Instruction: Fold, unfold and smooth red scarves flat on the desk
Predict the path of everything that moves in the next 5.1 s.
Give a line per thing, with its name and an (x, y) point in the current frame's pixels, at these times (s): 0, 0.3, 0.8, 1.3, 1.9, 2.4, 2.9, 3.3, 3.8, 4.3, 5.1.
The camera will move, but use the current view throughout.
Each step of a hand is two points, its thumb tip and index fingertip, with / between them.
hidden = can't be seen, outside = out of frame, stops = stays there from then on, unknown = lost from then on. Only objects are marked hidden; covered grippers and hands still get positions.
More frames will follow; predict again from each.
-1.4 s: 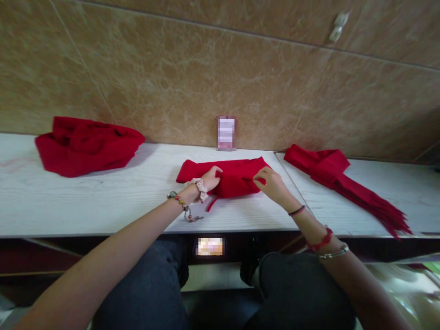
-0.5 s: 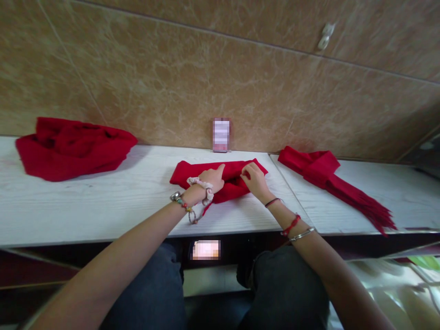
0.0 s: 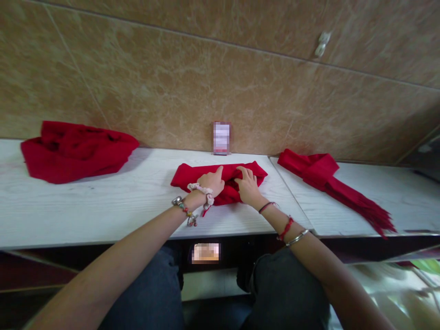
red fringed scarf: (228, 182) (227, 182) (235, 182) (239, 182) (240, 188) (228, 188) (221, 189) (222, 188) (227, 183) (232, 182) (234, 183)
left hand: (221, 180)/(221, 169) (219, 178)/(220, 166) (229, 179)/(228, 162) (230, 196)/(230, 167) (210, 182)/(202, 166) (211, 187)/(210, 187) unknown
right hand: (239, 187)/(233, 185) (231, 186)/(228, 185) (252, 176)/(251, 175) (275, 171)/(274, 169) (266, 175)/(265, 169) (249, 169)/(247, 159) (229, 183)/(224, 173) (232, 204)/(231, 187) (247, 194)/(243, 193) (266, 191)/(264, 190) (255, 194)/(249, 190)

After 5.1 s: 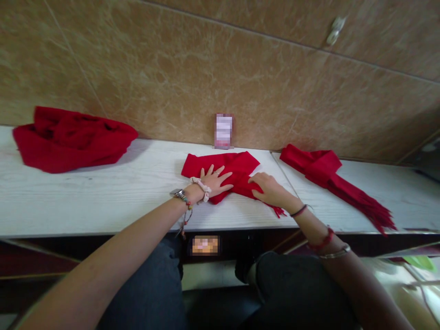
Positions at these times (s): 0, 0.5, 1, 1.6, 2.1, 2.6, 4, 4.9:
red fringed scarf: (235, 178) (236, 179) (234, 174) (230, 178) stops
left hand: (233, 186)/(232, 173) (236, 189)/(234, 173) (238, 187)/(243, 190) (225, 206)/(237, 195) (203, 190)/(206, 180) (221, 193)/(226, 179) (227, 194)/(227, 195) (225, 189)/(223, 178)
right hand: (257, 189)/(251, 185) (275, 187)/(271, 186) (257, 175)/(253, 171) (246, 166)/(242, 160) (232, 201)/(224, 196) (240, 180)/(235, 177) (241, 180)/(240, 184) (238, 169)/(232, 166)

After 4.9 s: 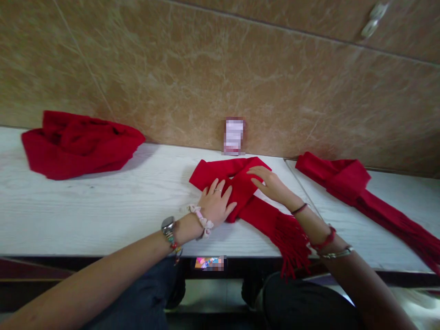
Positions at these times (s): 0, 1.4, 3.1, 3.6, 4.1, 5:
red fringed scarf: (239, 192) (235, 195) (232, 180) (229, 187) (231, 184) (230, 196)
left hand: (235, 203)/(233, 190) (210, 206)/(211, 202) unknown
right hand: (251, 180)/(243, 177) (245, 224)/(241, 201) (229, 196)/(224, 194) (236, 198)/(228, 193) (212, 206)/(203, 200) (240, 171)/(234, 167)

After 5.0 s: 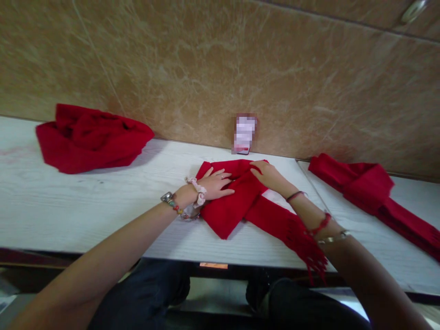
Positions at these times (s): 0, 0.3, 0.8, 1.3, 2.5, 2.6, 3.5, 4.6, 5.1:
red fringed scarf: (239, 196) (239, 195) (238, 197) (238, 197) (246, 199) (248, 198) (251, 190) (245, 190) (245, 191)
left hand: (235, 191)/(233, 183) (232, 185)/(230, 173) (228, 179)/(222, 181) (224, 178)/(227, 171) (234, 226)/(246, 196) (238, 212)/(247, 195) (244, 211)/(243, 212) (214, 198)/(214, 192) (219, 198)/(227, 182)
right hand: (250, 171)/(244, 167) (250, 176)/(244, 168) (247, 181)/(241, 175) (244, 186)/(239, 170) (268, 223)/(257, 217) (269, 226)/(258, 214) (276, 184)/(261, 177) (264, 228)/(244, 213) (251, 220)/(242, 216)

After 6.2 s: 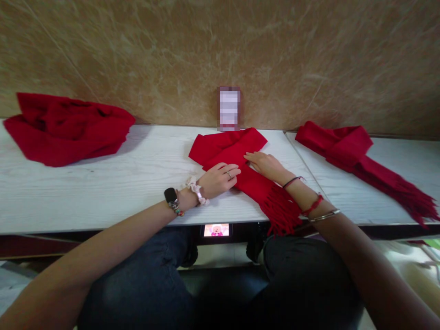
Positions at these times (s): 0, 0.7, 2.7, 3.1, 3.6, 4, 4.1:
red fringed scarf: (238, 162) (230, 166) (232, 163) (231, 163) (231, 164) stops
left hand: (232, 179)/(233, 183) (213, 172)/(219, 160) (193, 135)/(191, 134) (212, 143)/(215, 140) (213, 148)/(211, 152) (222, 160)/(224, 156) (222, 164)/(225, 159)
right hand: (251, 163)/(243, 157) (238, 179)/(231, 163) unknown

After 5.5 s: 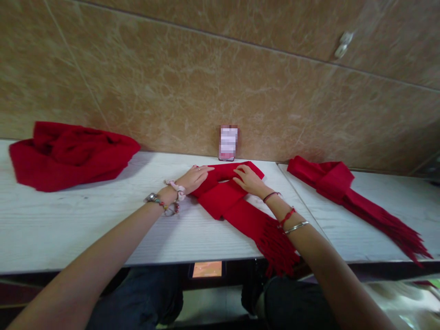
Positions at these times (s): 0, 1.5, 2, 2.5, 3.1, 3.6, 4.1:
left hand: (208, 176)/(214, 172) (220, 194)/(226, 190) (206, 177)/(205, 163) (198, 175)/(198, 172) (227, 219)/(234, 217) (221, 213)/(229, 215) (212, 205)/(221, 186)
right hand: (232, 181)/(231, 174) (241, 182)/(239, 174) (243, 182)/(245, 168) (256, 168)/(257, 166) (249, 213)/(244, 209) (247, 194)/(239, 185) (243, 182)/(239, 173)

